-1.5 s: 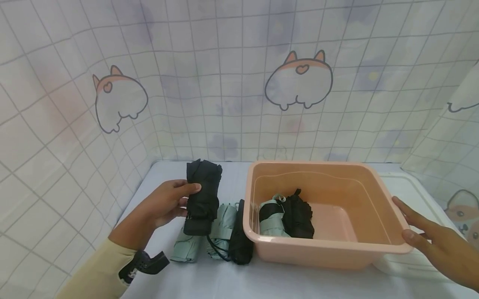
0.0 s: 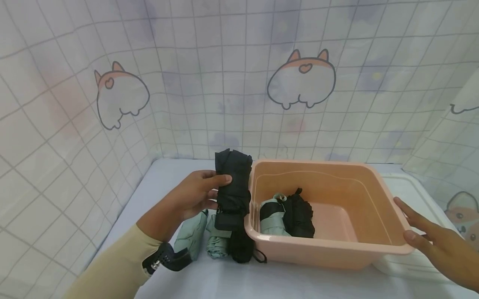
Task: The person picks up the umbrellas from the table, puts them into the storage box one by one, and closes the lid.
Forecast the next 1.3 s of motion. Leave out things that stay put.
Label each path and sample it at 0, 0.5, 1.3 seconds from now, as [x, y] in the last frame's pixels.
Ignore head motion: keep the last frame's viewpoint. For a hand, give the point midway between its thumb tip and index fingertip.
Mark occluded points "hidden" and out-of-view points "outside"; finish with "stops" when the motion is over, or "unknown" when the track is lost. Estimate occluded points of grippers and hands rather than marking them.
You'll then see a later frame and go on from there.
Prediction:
black folded umbrella with wrist strap: [233, 189] [242, 188] [256, 189]
left hand: [229, 176] [237, 174] [250, 175]

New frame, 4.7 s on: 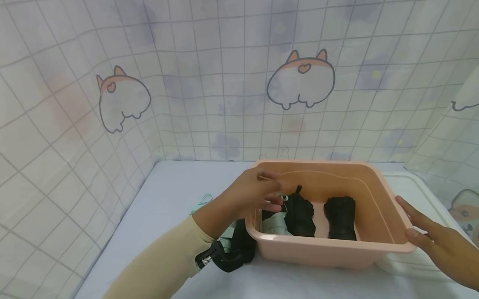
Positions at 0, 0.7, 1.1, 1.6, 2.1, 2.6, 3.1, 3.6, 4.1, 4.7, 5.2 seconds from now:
left hand: [279, 180] [240, 180] [221, 184] [202, 189] [190, 193] [185, 204] [181, 214] [182, 221] [186, 222] [194, 225] [197, 224]

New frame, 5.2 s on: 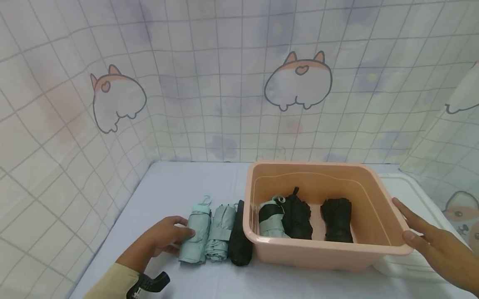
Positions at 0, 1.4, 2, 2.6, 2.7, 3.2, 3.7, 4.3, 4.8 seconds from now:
smooth mint green folded umbrella: [196, 234] [191, 223] [196, 217] [201, 208] [202, 207] [210, 201] [214, 197] [223, 193] [231, 192]
left hand: [193, 226] [189, 215] [194, 207] [199, 199] [200, 198] [207, 192] [210, 187] [219, 184] [227, 182]

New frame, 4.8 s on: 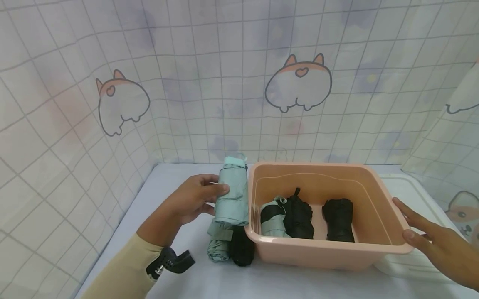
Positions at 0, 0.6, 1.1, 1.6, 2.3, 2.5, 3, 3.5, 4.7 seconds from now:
smooth mint green folded umbrella: [233, 192] [243, 190] [253, 190] [261, 190] [274, 192] [278, 194] [287, 196] [294, 197] [325, 221]
left hand: [229, 183] [238, 182] [246, 181] [255, 181] [266, 181] [271, 183] [280, 186] [286, 187] [276, 183]

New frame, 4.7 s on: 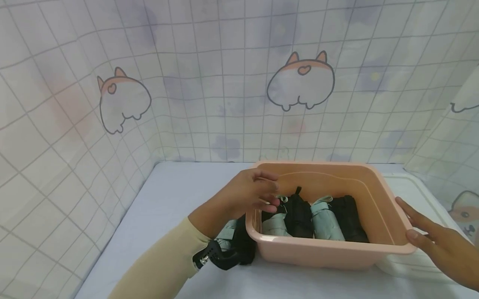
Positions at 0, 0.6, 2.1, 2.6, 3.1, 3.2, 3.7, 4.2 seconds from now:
left hand: [277, 182] [247, 181] [211, 211] [212, 220] [219, 224] [220, 225] stops

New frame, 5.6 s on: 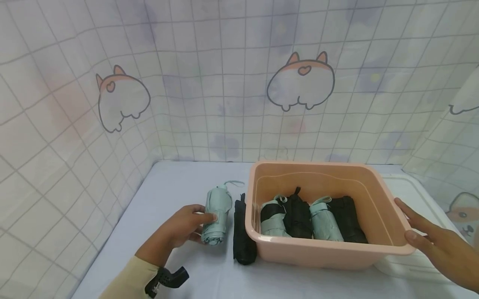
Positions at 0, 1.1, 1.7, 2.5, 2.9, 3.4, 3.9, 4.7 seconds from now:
crinkled mint green folded umbrella: [216, 215] [222, 198] [228, 193] [238, 191] [245, 191] [251, 190] [257, 190] [285, 216]
left hand: [214, 211] [219, 194] [224, 189] [233, 186] [239, 185] [246, 185] [252, 185] [241, 187]

